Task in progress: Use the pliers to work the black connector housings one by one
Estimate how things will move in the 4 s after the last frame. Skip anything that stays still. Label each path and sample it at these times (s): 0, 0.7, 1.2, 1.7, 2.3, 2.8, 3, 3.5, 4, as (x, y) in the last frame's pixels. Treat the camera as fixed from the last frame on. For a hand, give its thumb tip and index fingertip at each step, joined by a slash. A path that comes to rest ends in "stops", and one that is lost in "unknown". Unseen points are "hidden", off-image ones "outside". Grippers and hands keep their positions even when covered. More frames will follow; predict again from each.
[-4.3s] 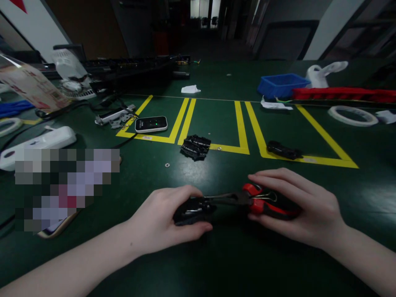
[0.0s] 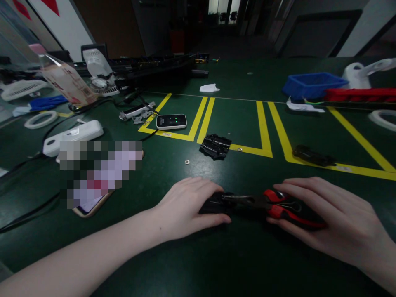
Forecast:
red and black needle-nose pliers: (274, 205) (279, 209) (275, 208) (275, 208) (278, 210) (277, 208) (279, 207) (277, 204) (286, 201)
black connector housing: (215, 204) (215, 206) (214, 207) (212, 208) (214, 207) (214, 206) (213, 205) (214, 201) (222, 199)
left hand: (230, 220)/(224, 196) (230, 225)/(227, 199) (230, 224)/(227, 200) (230, 228)/(230, 200) (229, 223)/(229, 200) (229, 223)/(229, 199) (230, 223)/(229, 199) (229, 220)/(225, 189) (215, 203)/(228, 171)
right hand: (277, 212)/(274, 188) (279, 214)/(276, 189) (276, 222)/(272, 192) (274, 223)/(270, 197) (277, 219)/(274, 192) (280, 216)/(276, 190) (279, 217)/(277, 189) (278, 214)/(275, 187) (282, 213)/(280, 182)

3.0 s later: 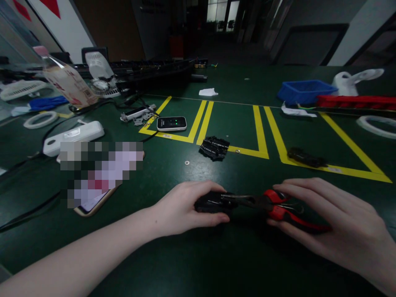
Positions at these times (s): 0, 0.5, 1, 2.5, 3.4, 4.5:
red and black needle-nose pliers: (275, 205) (273, 202) (281, 199) (291, 209) (294, 221) (281, 186)
black connector housing: (213, 203) (214, 199) (222, 198) (223, 185) (236, 191) hidden
left hand: (229, 220)/(228, 198) (228, 217)/(224, 188) (215, 202)/(227, 171) (209, 198)/(225, 167) (341, 237)/(307, 231) (258, 216)/(271, 202)
right hand: (275, 216)/(273, 188) (274, 212)/(272, 187) (278, 211)/(275, 181) (289, 221)/(290, 190) (322, 225)/(292, 224) (286, 207)/(297, 174)

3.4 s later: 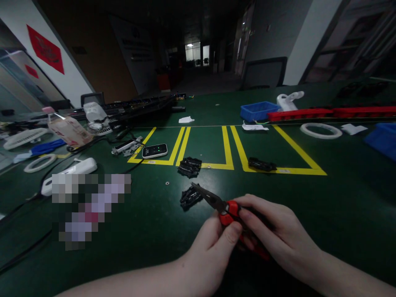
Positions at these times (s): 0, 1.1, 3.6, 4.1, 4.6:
red and black needle-nose pliers: (229, 214) (232, 190) hidden hidden (230, 198)
black connector housing: (191, 198) hidden (178, 193) (179, 197) (178, 196)
left hand: (243, 216)/(246, 222) (213, 216)/(221, 203) (193, 202)/(193, 191) (196, 210)/(190, 201) (196, 208)/(193, 199)
right hand: (241, 212)/(230, 217) (238, 207)/(237, 179) unknown

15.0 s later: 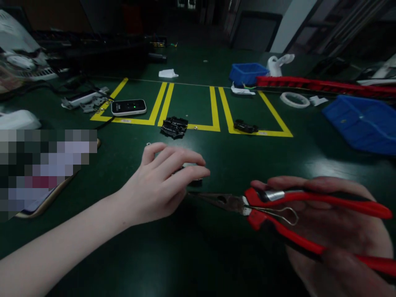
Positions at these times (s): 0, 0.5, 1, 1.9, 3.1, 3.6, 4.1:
red and black needle-nose pliers: hidden (290, 241) (273, 234) (242, 241) (256, 225) (260, 218) (240, 201)
left hand: (176, 178)/(203, 173) (285, 246)/(285, 214) (284, 258)/(266, 227) (238, 240)/(230, 243) unknown

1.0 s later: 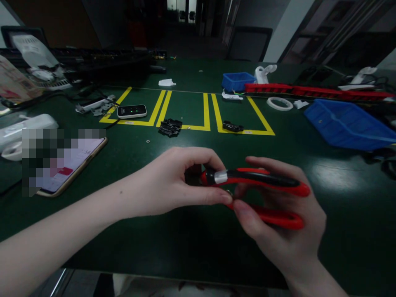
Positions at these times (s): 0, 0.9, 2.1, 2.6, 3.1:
red and black needle-nose pliers: (228, 186) (208, 192) (217, 182) (229, 188) (215, 175)
left hand: (232, 198)/(227, 186) (207, 194)/(201, 196) unknown
right hand: (229, 201)/(247, 161) (221, 208)/(225, 155) (229, 198)/(259, 146) (253, 222)/(272, 178) unknown

